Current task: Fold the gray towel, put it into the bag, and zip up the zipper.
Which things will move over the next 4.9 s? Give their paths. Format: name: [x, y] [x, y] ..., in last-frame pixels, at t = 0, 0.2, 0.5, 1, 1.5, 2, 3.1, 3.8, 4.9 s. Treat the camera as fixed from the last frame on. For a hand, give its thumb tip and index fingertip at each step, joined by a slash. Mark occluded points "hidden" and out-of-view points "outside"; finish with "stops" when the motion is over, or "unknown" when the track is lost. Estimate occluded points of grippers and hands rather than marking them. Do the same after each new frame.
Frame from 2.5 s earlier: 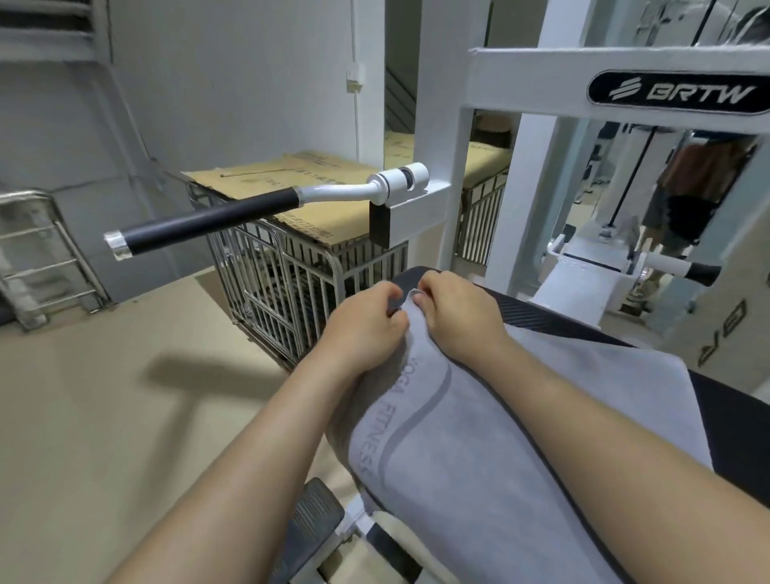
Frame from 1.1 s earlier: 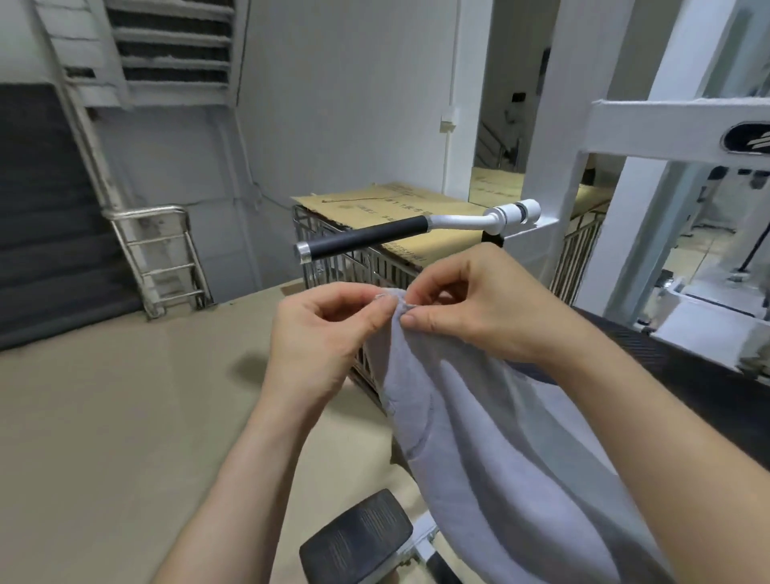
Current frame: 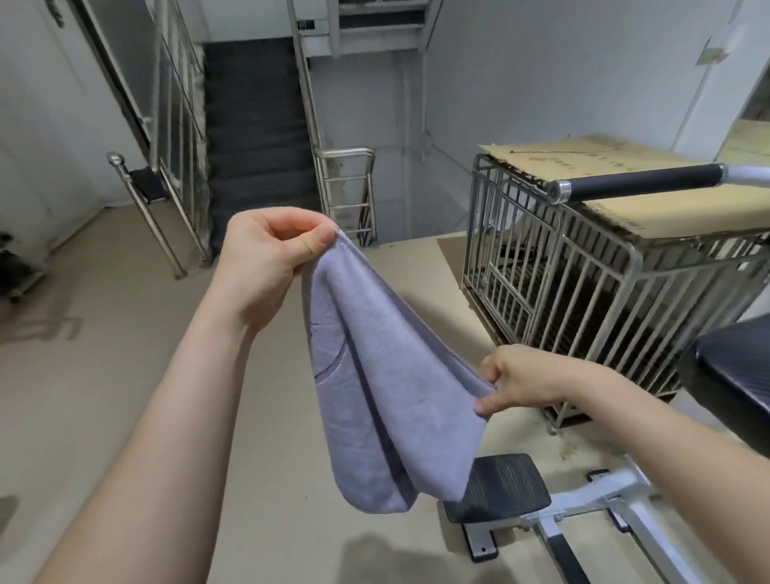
gray towel: [385, 379] [395, 374] [432, 336] outside outside outside outside outside outside
left hand: [335, 231]/[336, 232] [298, 278]/[300, 275] [322, 287]/[326, 279] [553, 227]/[583, 216] outside outside outside outside outside
right hand: [473, 415]/[495, 411] [512, 363]/[532, 369] [559, 316]/[561, 315] outside outside outside outside outside outside

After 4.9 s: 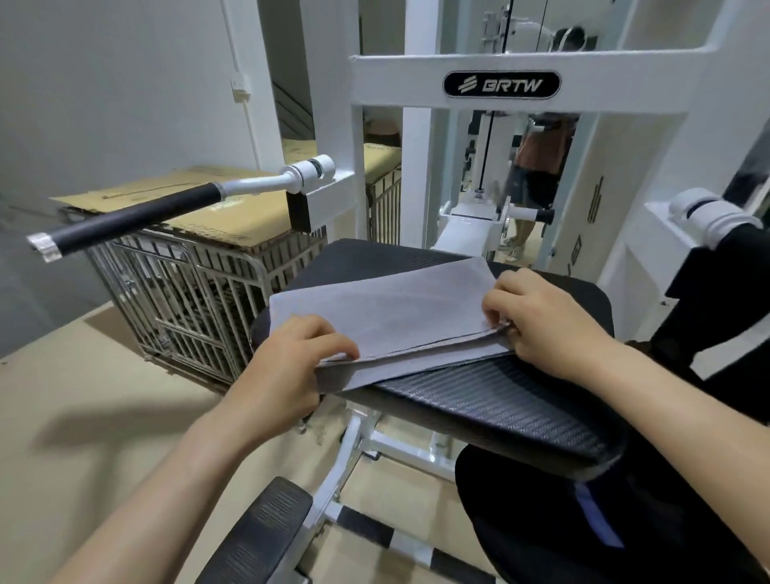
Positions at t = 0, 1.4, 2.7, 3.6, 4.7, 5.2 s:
gray towel: [391, 319] [407, 333] [371, 318] [370, 315] [390, 292] [397, 358]
left hand: [302, 377]/[352, 358] [346, 303]/[329, 309] [309, 398]/[328, 385] [344, 253]/[334, 271] [360, 263]/[344, 236] [351, 302]/[329, 305]
right hand: [515, 332]/[496, 323] [472, 286]/[478, 278] [441, 406]/[418, 411] [381, 267]/[401, 267] [360, 253]/[366, 256] [433, 287]/[418, 291]

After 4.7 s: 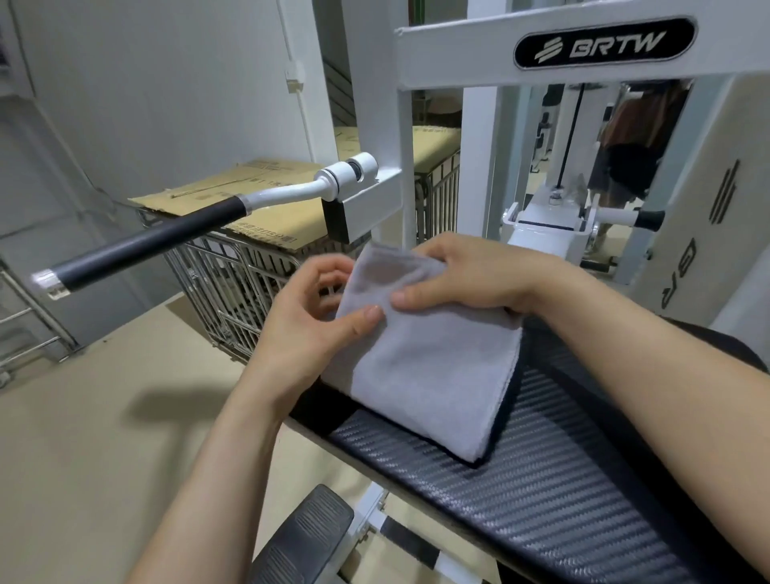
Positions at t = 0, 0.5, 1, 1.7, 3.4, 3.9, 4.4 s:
gray towel: [427, 355] [437, 388] outside [666, 555] hidden outside outside
left hand: [387, 317]/[368, 276] [354, 415]/[327, 409] outside outside unknown
right hand: [388, 301]/[397, 302] [484, 399]/[460, 400] outside outside unknown

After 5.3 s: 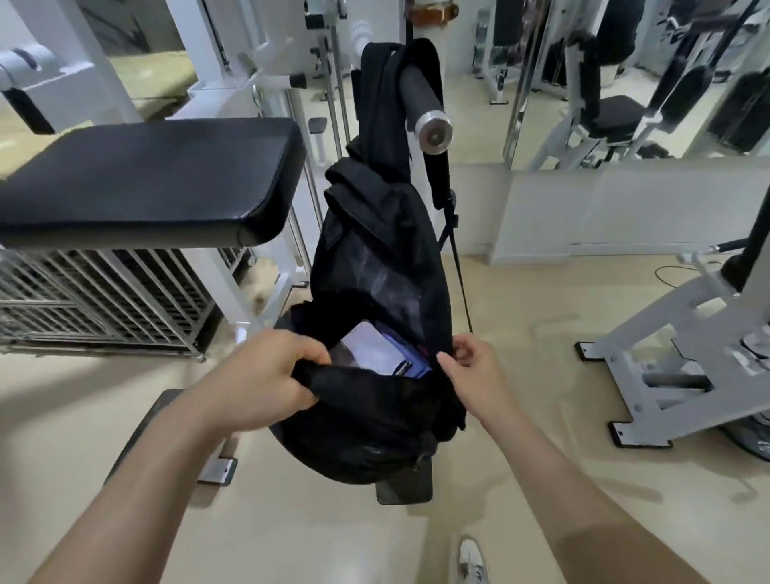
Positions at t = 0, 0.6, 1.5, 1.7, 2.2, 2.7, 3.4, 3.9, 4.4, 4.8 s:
black backpack: [375, 337] [446, 309] [387, 300] [370, 292] [370, 296] [327, 274] [339, 289] [323, 261] [337, 265] [339, 240]
left hand: [305, 394]/[320, 391] [524, 377]/[483, 381] [302, 315]/[300, 309] [288, 317]/[288, 310] [288, 307]/[280, 326] [266, 279]/[255, 303] [277, 313]/[277, 310] [275, 295]/[273, 276] [288, 275]/[287, 265] [325, 232]/[321, 230]
right hand: [440, 355]/[444, 355] [494, 314]/[513, 333] [344, 328]/[327, 335] [321, 328]/[299, 330] [314, 334]/[298, 341] [269, 303]/[284, 309] [334, 270]/[351, 285] [272, 273]/[283, 284] [383, 194]/[393, 207] [316, 209]/[325, 220]

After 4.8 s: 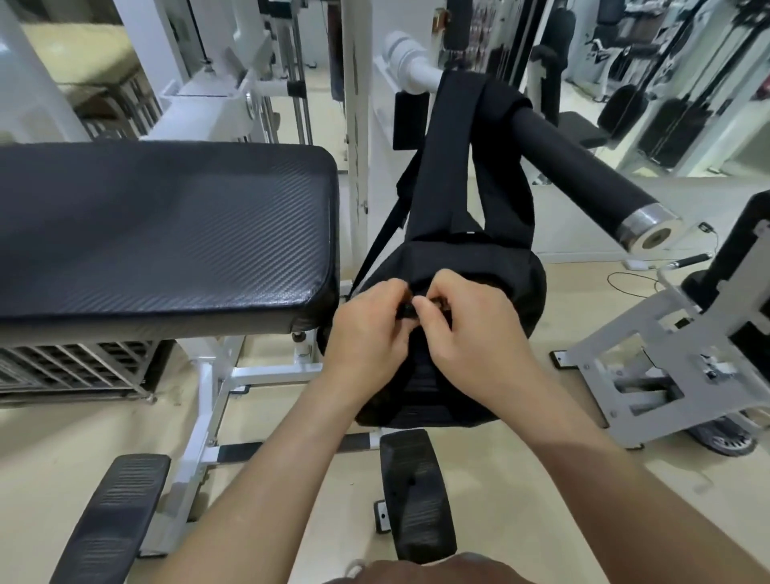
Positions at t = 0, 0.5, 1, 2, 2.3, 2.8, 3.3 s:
black backpack: [439, 331] [457, 335] [513, 347] [507, 397] [477, 377] [533, 269] [540, 302]
left hand: [404, 312]/[402, 311] [420, 318]/[423, 287] [453, 311]/[481, 305] [469, 336]/[476, 324] [425, 332]/[428, 304] [492, 140]/[482, 83] [459, 140]/[462, 122]
right hand: [413, 295]/[430, 311] [499, 308]/[512, 332] [531, 324]/[539, 345] [570, 447]/[594, 481] [586, 374]/[566, 348] [501, 165]/[497, 94] [483, 151]/[492, 69]

